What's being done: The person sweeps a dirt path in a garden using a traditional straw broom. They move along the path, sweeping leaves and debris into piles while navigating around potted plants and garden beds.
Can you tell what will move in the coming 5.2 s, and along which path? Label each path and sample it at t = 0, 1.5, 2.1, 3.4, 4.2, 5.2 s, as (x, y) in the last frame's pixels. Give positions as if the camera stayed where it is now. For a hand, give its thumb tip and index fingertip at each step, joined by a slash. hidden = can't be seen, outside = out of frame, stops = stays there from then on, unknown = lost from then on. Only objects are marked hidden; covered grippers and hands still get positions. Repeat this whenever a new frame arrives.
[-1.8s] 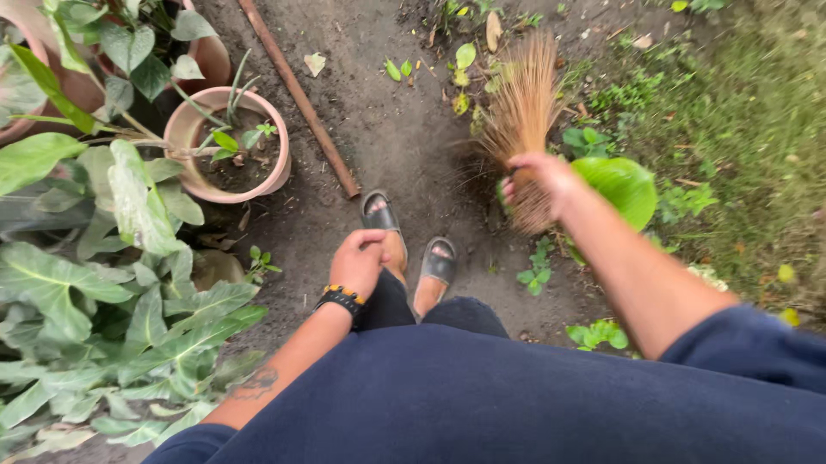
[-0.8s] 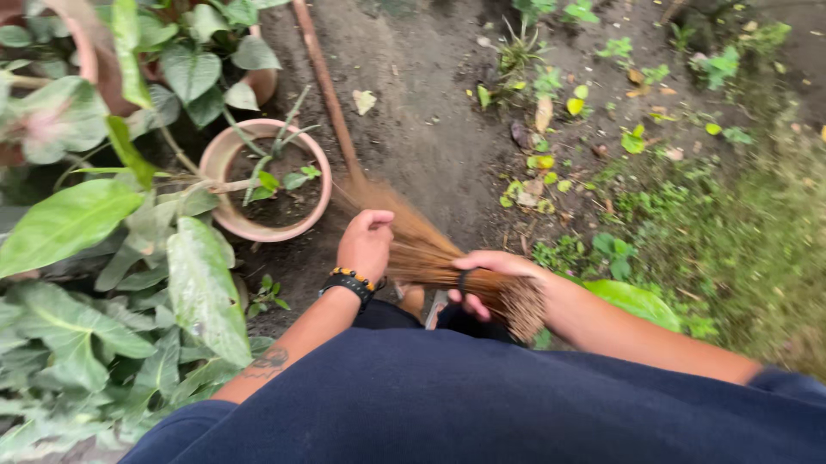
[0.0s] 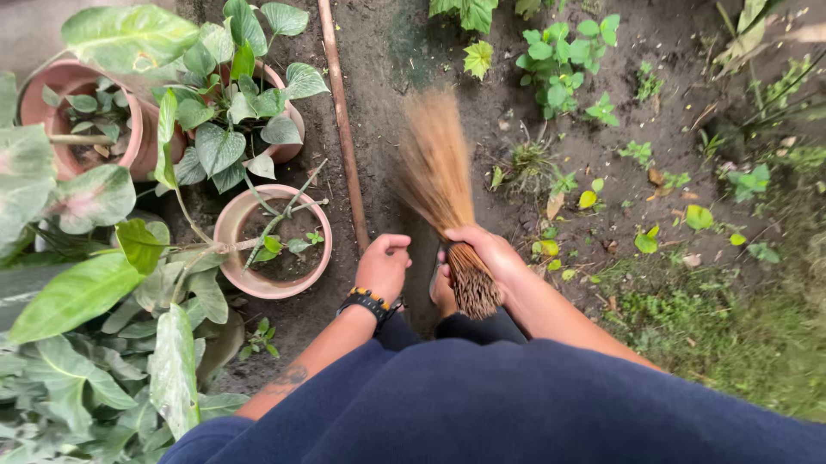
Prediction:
straw hand broom: (448, 206) outside outside outside outside outside
left hand: (401, 251)/(405, 242) (335, 31)/(340, 35) outside outside outside outside
right hand: (450, 232)/(446, 231) outside/(355, 5) outside outside outside outside

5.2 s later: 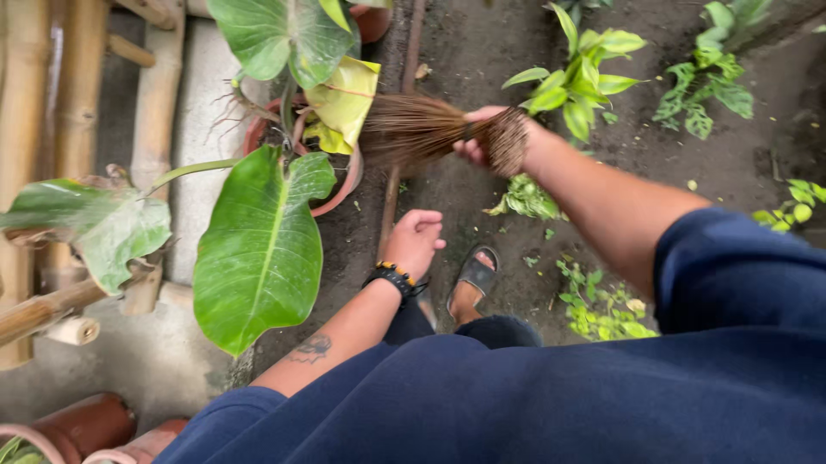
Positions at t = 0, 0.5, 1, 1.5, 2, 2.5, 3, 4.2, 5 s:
straw hand broom: (439, 130) (455, 78) outside outside outside outside outside outside outside
left hand: (438, 226)/(440, 218) (425, 164)/(428, 160) (378, 97)/(384, 93) outside outside outside outside outside outside
right hand: (472, 117)/(461, 142) (466, 90)/(458, 112) (481, 1)/(481, 23) outside outside outside outside outside outside

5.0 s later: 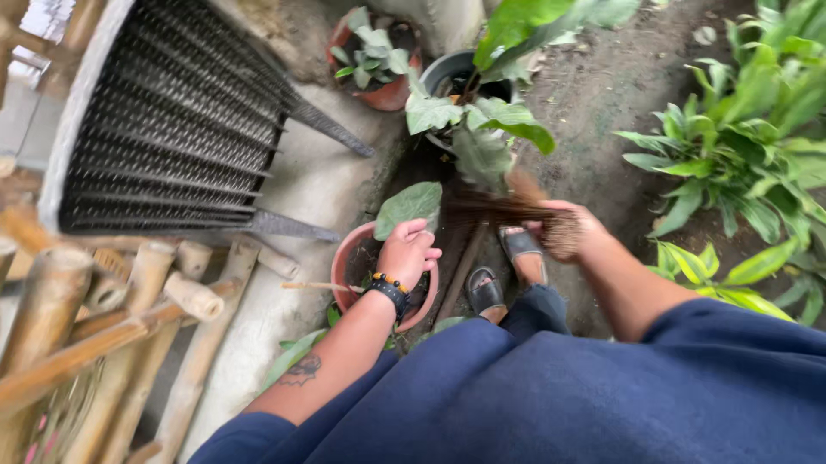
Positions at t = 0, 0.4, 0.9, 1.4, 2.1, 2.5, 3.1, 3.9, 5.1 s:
straw hand broom: (514, 211) (644, 282) (803, 286) outside outside outside outside outside outside
left hand: (429, 235)/(426, 223) (492, 236)/(493, 225) (667, 256)/(663, 245) (817, 308)/(807, 296) outside outside outside outside outside
right hand: (548, 203)/(534, 217) (628, 292)/(610, 301) outside outside outside outside outside outside outside

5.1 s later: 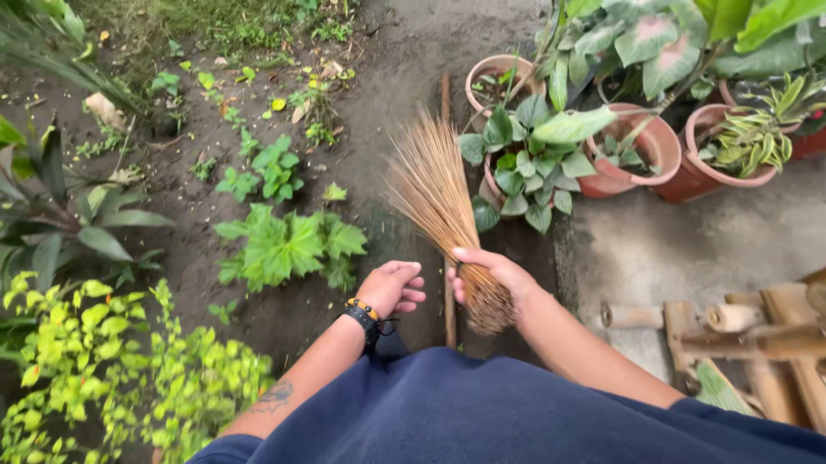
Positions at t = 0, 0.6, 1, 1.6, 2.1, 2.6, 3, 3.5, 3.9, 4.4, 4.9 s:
straw hand broom: (452, 229) (406, 39) outside outside outside outside outside outside outside outside (234, 7)
left hand: (415, 265)/(419, 269) (379, 70)/(381, 74) outside outside outside outside outside outside outside outside/(303, 1) (297, 16)/(295, 20)
right hand: (458, 253)/(451, 269) (414, 41)/(408, 61) outside outside outside outside outside outside outside outside outside/(237, 2)

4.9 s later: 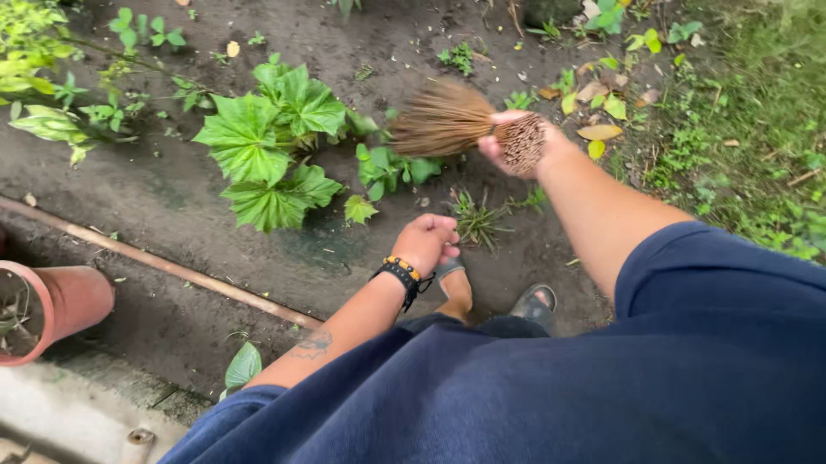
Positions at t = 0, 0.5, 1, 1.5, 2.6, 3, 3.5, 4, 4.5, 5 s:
straw hand broom: (467, 128) (553, 132) (735, 162) outside (811, 38) outside outside outside outside outside
left hand: (446, 231)/(451, 225) (489, 221)/(493, 217) (657, 174)/(654, 172) (745, 109)/(738, 109) (723, 0)/(718, 12) outside outside outside outside outside
right hand: (498, 110)/(485, 134) (598, 126)/(582, 149) (782, 180)/(751, 189) outside/(823, 58) (820, 12)/(811, 23) outside outside outside outside outside

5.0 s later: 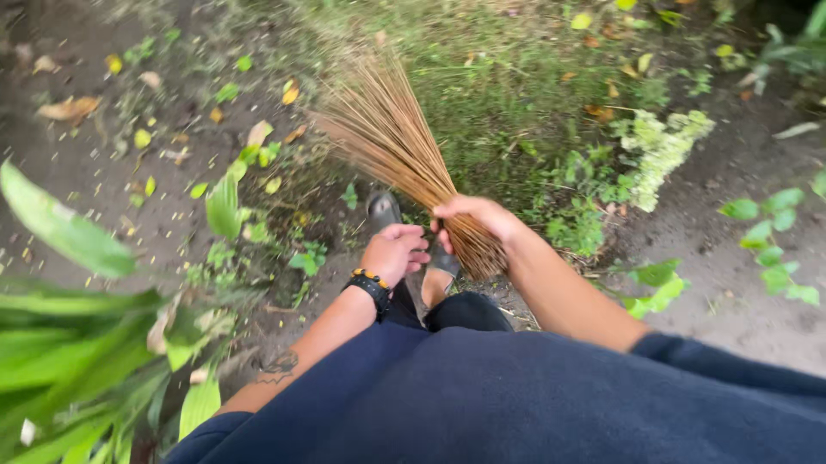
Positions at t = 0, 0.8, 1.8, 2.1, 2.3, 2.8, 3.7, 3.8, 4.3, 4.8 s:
straw hand broom: (419, 174) (488, 69) outside outside outside outside outside outside outside (279, 71)
left hand: (415, 238)/(420, 233) (412, 108)/(418, 109) (660, 16)/(650, 25) (619, 19)/(608, 27) (628, 12)/(619, 21) (623, 33)/(616, 39) (555, 44)/(553, 46) (545, 50)/(543, 52) (460, 74)/(461, 73) (291, 138)/(301, 141)
right hand: (442, 208)/(439, 214) (500, 125)/(497, 125) (776, 15)/(769, 20) (694, 1)/(685, 18) (795, 1)/(760, 0) outside outside outside outside (280, 102)/(288, 108)

